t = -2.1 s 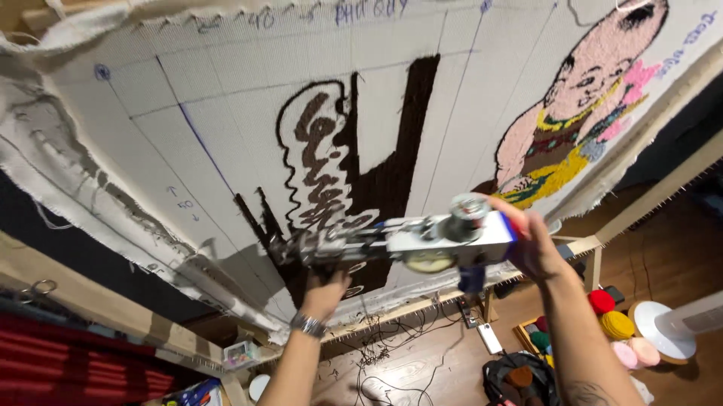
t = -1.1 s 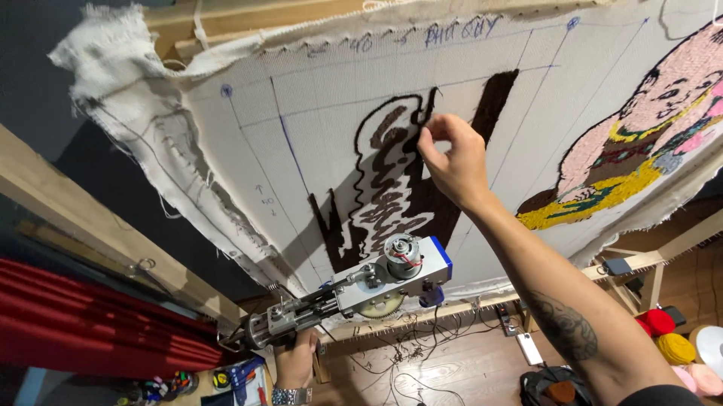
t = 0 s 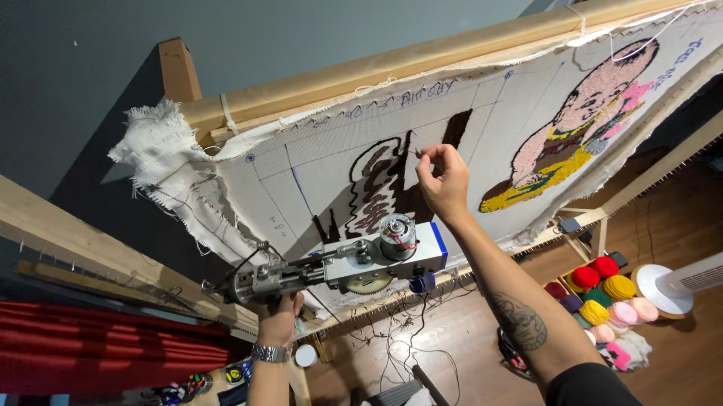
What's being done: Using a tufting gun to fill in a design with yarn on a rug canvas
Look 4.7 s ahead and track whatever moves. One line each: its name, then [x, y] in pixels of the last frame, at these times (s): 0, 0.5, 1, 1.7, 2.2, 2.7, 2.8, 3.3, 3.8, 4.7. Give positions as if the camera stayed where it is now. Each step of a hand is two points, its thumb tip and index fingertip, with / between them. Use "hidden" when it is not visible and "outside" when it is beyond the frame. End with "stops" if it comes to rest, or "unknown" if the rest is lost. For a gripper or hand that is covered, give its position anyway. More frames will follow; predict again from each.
silver and blue tufting gun: [348, 265] [358, 256] [361, 254] [374, 262] [378, 260] [380, 265] [383, 264] [375, 266] [385, 266] [382, 266]
left hand: [292, 283]/[290, 312] [286, 291]/[306, 302] [315, 297]/[315, 305] [310, 290]/[325, 307] [331, 287]/[334, 305] [335, 285]/[337, 307] [338, 283]/[339, 305] [331, 283]/[333, 300] [342, 283]/[345, 300] [334, 285]/[338, 301]
right hand: [424, 158]/[424, 158] [433, 173]/[428, 169] [406, 158]/[408, 157] [438, 170]/[437, 162] [467, 149]/[467, 151] [467, 150]/[467, 152] [466, 139]/[468, 140] [460, 138]/[463, 138] [461, 140]/[464, 138] [462, 149]/[463, 149]

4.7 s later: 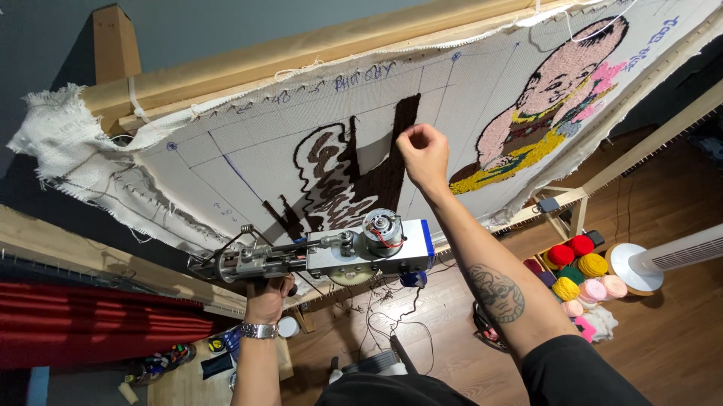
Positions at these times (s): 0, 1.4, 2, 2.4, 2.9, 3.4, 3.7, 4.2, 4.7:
silver and blue tufting gun: [330, 253] [334, 248] [329, 252] [350, 239] [436, 215] [459, 221] [444, 235] [405, 212] [345, 167]
dark brown yarn strand: hidden hidden hidden [318, 283] [346, 275] [382, 265] [371, 266] [394, 260] [395, 219]
left hand: [280, 272]/[284, 287] [255, 273]/[281, 278] [262, 278]/[282, 289] [305, 261]/[309, 276] [373, 227]/[371, 237] [402, 222]/[399, 219] [383, 220]/[384, 220] [341, 205]/[336, 203] [291, 185]/[288, 197]
right hand: [402, 137]/[403, 137] [390, 146]/[392, 146] [380, 190]/[386, 194] [436, 262]/[415, 240] [462, 263]/[463, 264] [488, 283]/[492, 279] [440, 300]/[448, 283] [436, 309]/[450, 313] [685, 350]/[703, 374]

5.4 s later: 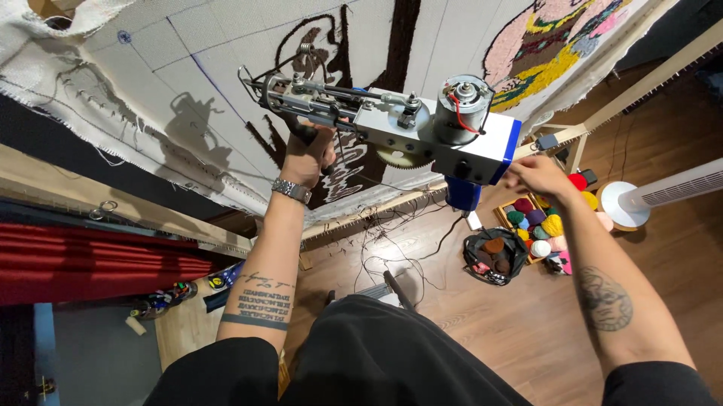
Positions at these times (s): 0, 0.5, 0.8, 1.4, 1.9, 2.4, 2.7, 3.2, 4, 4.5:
silver and blue tufting gun: [395, 122] [414, 110] [426, 108] [454, 128] [450, 139] [443, 129] [441, 127] [462, 128] [463, 126] [451, 123]
dark brown yarn strand: [342, 180] [358, 181] [364, 189] [369, 190] [385, 183] [381, 180] [376, 179] [384, 178] [388, 176] [381, 175]
left hand: [335, 128]/[327, 137] [348, 118]/[348, 126] [358, 119]/[360, 125] [384, 137]/[388, 137] [391, 130]/[388, 125] [388, 119]/[382, 118] [385, 120]/[381, 114] [403, 125]/[397, 106] [406, 128]/[406, 123] [397, 121]/[393, 115]
right hand: [506, 166]/[505, 171] [491, 201]/[457, 158] [455, 167]/[461, 162] [464, 188]/[474, 185] [449, 203]/[464, 207] [437, 194]/[454, 195] [434, 189]/[448, 191] [468, 189]/[475, 197] [461, 191]/[474, 201] [448, 178]/[463, 191]

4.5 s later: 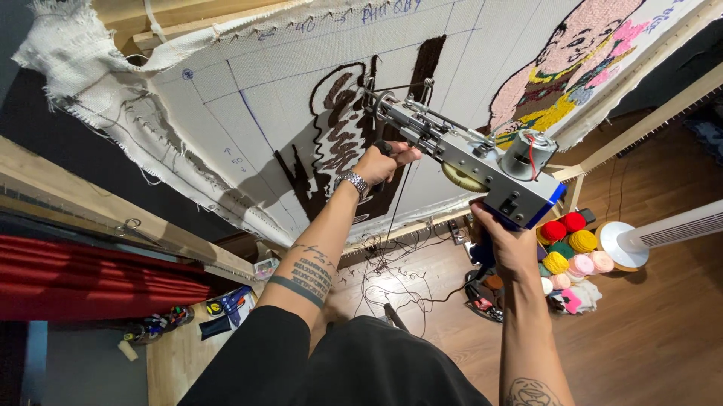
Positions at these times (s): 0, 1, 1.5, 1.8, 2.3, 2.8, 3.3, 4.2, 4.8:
silver and blue tufting gun: [468, 158] [457, 150] [462, 152] [464, 155] [456, 149] [429, 154] [424, 157] [426, 145] [457, 164]
dark brown yarn strand: [399, 203] [391, 200] [393, 200] [394, 203] [393, 204] [383, 201] [385, 212] [395, 213] [408, 199]
left hand: [416, 155]/[410, 149] [408, 143]/[401, 138] [413, 149]/[406, 146] [411, 151]/[403, 149] [406, 144]/[399, 142] [386, 135]/[381, 140] [366, 132]/[371, 138] [363, 120]/[373, 115] [410, 149]/[411, 138]
right hand: [468, 206]/[480, 219] [452, 199]/[462, 202] [454, 205]/[467, 211] [459, 207]/[470, 214] [456, 197]/[469, 205] [423, 211]/[434, 208] [415, 223]/[421, 211] [422, 216]/[426, 207] [462, 235]/[471, 228]

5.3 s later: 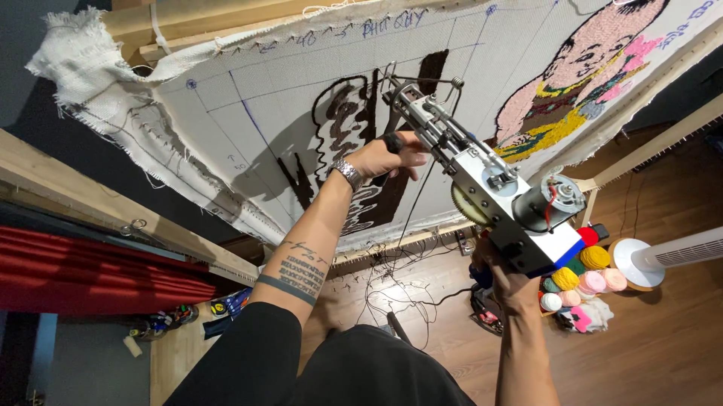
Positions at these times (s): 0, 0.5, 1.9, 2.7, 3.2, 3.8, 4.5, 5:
silver and blue tufting gun: [481, 180] [497, 184] [514, 200] [487, 190] [492, 188] [466, 177] [456, 172] [458, 172]
dark brown yarn strand: [416, 203] [420, 209] [432, 222] [408, 209] [416, 209] [398, 214] stops
left hand: [425, 160]/[429, 146] [441, 165]/[440, 159] [450, 200]/[451, 193] [413, 176]/[411, 169] [393, 153]/[395, 143] [421, 172]/[418, 166] [414, 165]/[412, 157] [418, 166]/[414, 159]
right hand: [476, 247]/[481, 246] [479, 238]/[482, 241] [506, 260]/[517, 262] [490, 255]/[505, 251] [486, 253]/[498, 249] [469, 248]/[479, 241] [458, 230]/[461, 237] [458, 231]/[461, 238]

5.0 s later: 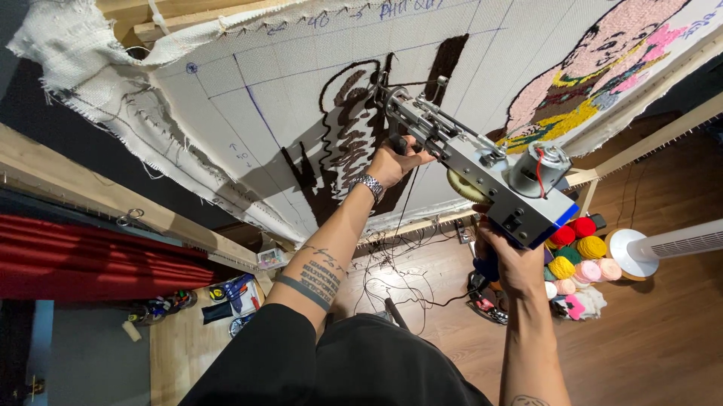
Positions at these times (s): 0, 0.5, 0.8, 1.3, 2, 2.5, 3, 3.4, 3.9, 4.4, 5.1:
silver and blue tufting gun: [477, 165] [479, 166] [478, 166] [456, 163] [437, 164] [435, 160] [435, 155] [437, 156] [440, 155] stops
left hand: [431, 156]/[426, 148] [429, 159]/[425, 152] [428, 156]/[424, 150] [422, 146]/[415, 141] [390, 135]/[380, 142] [373, 121]/[363, 142] [371, 117]/[359, 141] [380, 109]/[353, 128] [383, 105]/[352, 125] [383, 102]/[351, 124] [376, 101]/[348, 118]
right hand: [482, 229]/[484, 237] [486, 231]/[490, 239] [480, 224]/[485, 234] [457, 220]/[465, 223] [418, 229]/[434, 218] [416, 235]/[435, 221] [416, 231]/[436, 219] [428, 229]/[432, 218] [430, 228]/[433, 221] [430, 230]/[435, 221] [432, 230]/[438, 217]

